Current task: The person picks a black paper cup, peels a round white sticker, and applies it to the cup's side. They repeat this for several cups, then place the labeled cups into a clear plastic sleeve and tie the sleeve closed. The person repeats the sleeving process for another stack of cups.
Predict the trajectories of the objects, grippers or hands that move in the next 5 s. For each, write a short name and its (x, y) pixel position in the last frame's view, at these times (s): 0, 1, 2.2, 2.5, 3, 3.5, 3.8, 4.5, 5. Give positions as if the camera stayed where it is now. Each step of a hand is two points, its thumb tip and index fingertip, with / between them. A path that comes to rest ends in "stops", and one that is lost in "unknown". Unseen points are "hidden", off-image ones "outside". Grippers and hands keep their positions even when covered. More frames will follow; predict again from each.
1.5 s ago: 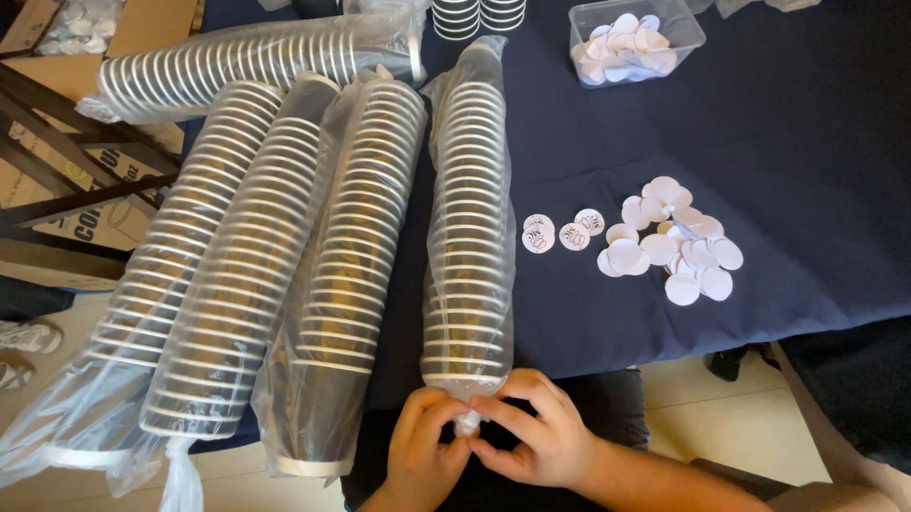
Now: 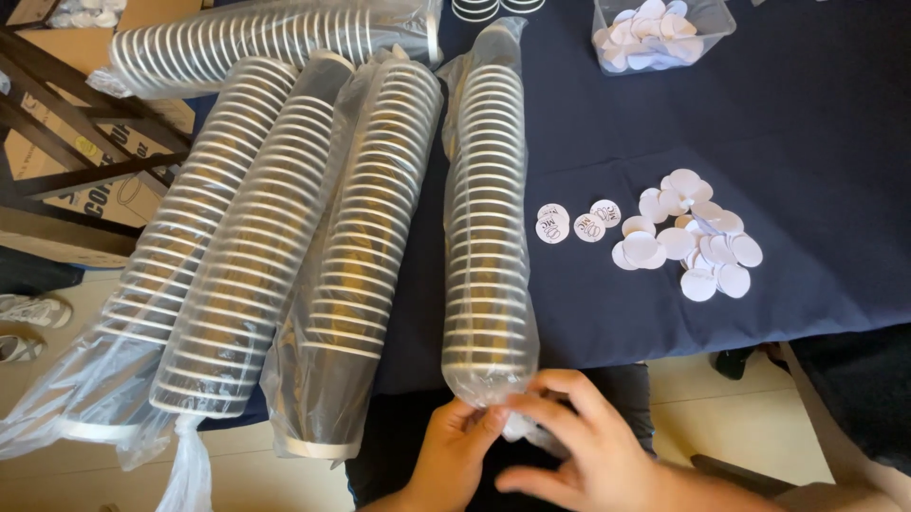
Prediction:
clear plastic cup sleeve: (488, 220) (466, 217) (544, 225) (536, 226) (502, 248) (495, 273) (503, 286) stops
left hand: (498, 404)/(511, 394) (452, 415)/(445, 401) (474, 477)/(495, 464) (487, 407)/(489, 396) (486, 413)/(455, 384) (474, 421)/(470, 392) (492, 455)/(492, 457) (507, 437)/(517, 417) (497, 356)/(500, 322)
right hand: (510, 476)/(515, 414) (593, 395)/(585, 400) (513, 397)/(542, 390) (524, 424)/(560, 408) (513, 384)/(486, 367) (521, 410)/(501, 392) (503, 362)/(493, 328) (510, 319)/(493, 290) (509, 489)/(504, 477)

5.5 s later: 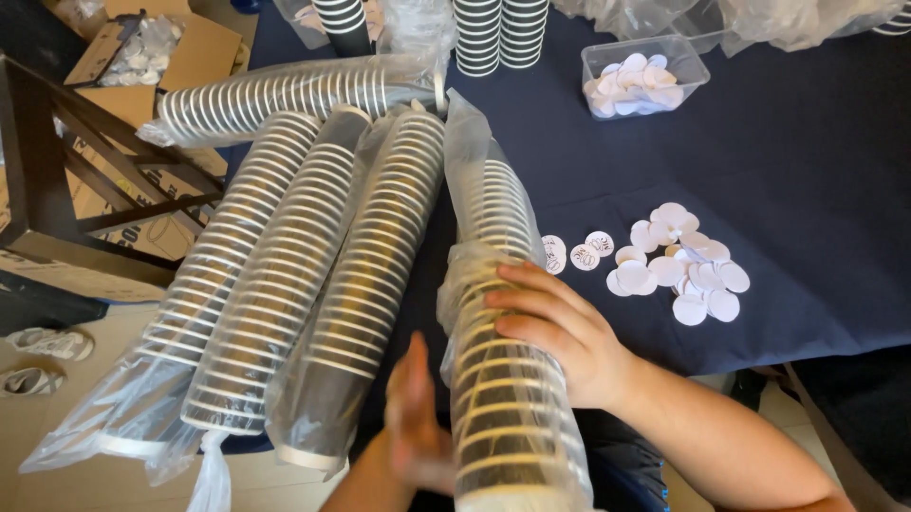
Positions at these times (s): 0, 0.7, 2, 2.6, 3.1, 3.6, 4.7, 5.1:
clear plastic cup sleeve: (501, 299) (489, 284) (477, 239) (486, 248) (530, 236) (513, 233) (533, 234) (525, 253)
short stack of black paper cups: hidden (497, 452) (461, 436) (400, 266) (439, 209) (471, 210) stops
stack of black paper cups: hidden hidden hidden (482, 330) (549, 297) (514, 323) (530, 377) (529, 411)
left hand: (486, 431)/(422, 400) (458, 450)/(453, 432) (417, 487)/(413, 438) (447, 293)/(360, 244) (462, 231)/(395, 193) (565, 372)/(505, 319) (513, 291)/(500, 252) (492, 390)/(488, 362)
right hand: (503, 372)/(499, 329) (517, 377)/(493, 318) (511, 260)/(483, 245) (496, 279)/(473, 275) (546, 261)/(555, 249) (527, 298)/(520, 261) (541, 275)/(532, 226) (540, 297)/(532, 266)

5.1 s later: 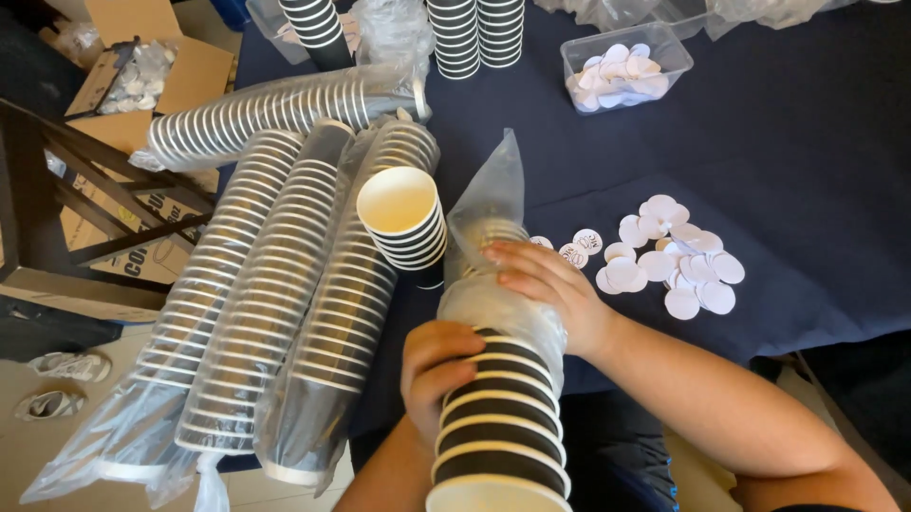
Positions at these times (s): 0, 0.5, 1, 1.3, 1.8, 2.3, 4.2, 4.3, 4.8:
clear plastic cup sleeve: (497, 263) (495, 259) (500, 259) (511, 259) (513, 263) (462, 291) (561, 457) (560, 457) (571, 397)
stack of black paper cups: (498, 427) (429, 430) (209, 242) (347, 143) (381, 165) stops
stack of black paper cups: hidden hidden (494, 288) (509, 288) (506, 299) (469, 294) (476, 409) (484, 374) (458, 360)
left hand: (462, 407)/(457, 379) (405, 482)/(391, 435) (313, 262)/(238, 231) (415, 176)/(330, 128) (542, 378)/(468, 295) (448, 373)/(360, 338) outside/(524, 441) (527, 510)/(524, 398) (515, 441)/(498, 341)
right hand: (514, 307)/(504, 275) (509, 291)/(499, 265) (506, 277)/(501, 254) (517, 289)/(520, 251) (524, 292)/(522, 254) (500, 307)/(516, 216) outside/(481, 469) outside/(487, 450) (591, 418)/(580, 408)

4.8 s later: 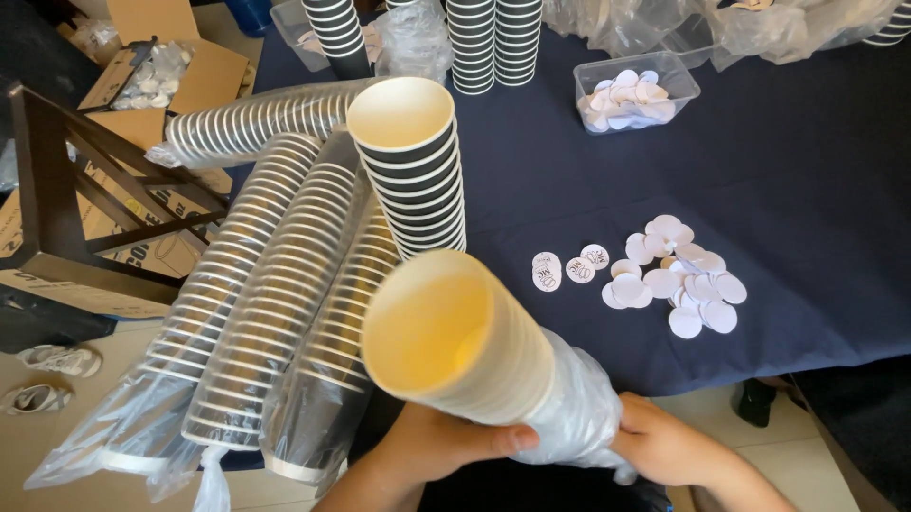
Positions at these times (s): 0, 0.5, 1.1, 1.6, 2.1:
clear plastic cup sleeve: (574, 405) (657, 344) (640, 150) (601, 172) (618, 185)
stack of black paper cups: (470, 358) (440, 311) (535, 202) (528, 203) (524, 197)
left hand: (524, 439)/(508, 343) (511, 369)/(479, 292) (566, 257)/(495, 193) (556, 250)/(480, 194) (528, 300)/(480, 248)
right hand: (592, 427)/(582, 417) (737, 347)/(709, 339) (668, 187)/(690, 184) (602, 216)/(637, 149) (528, 276)/(537, 187)

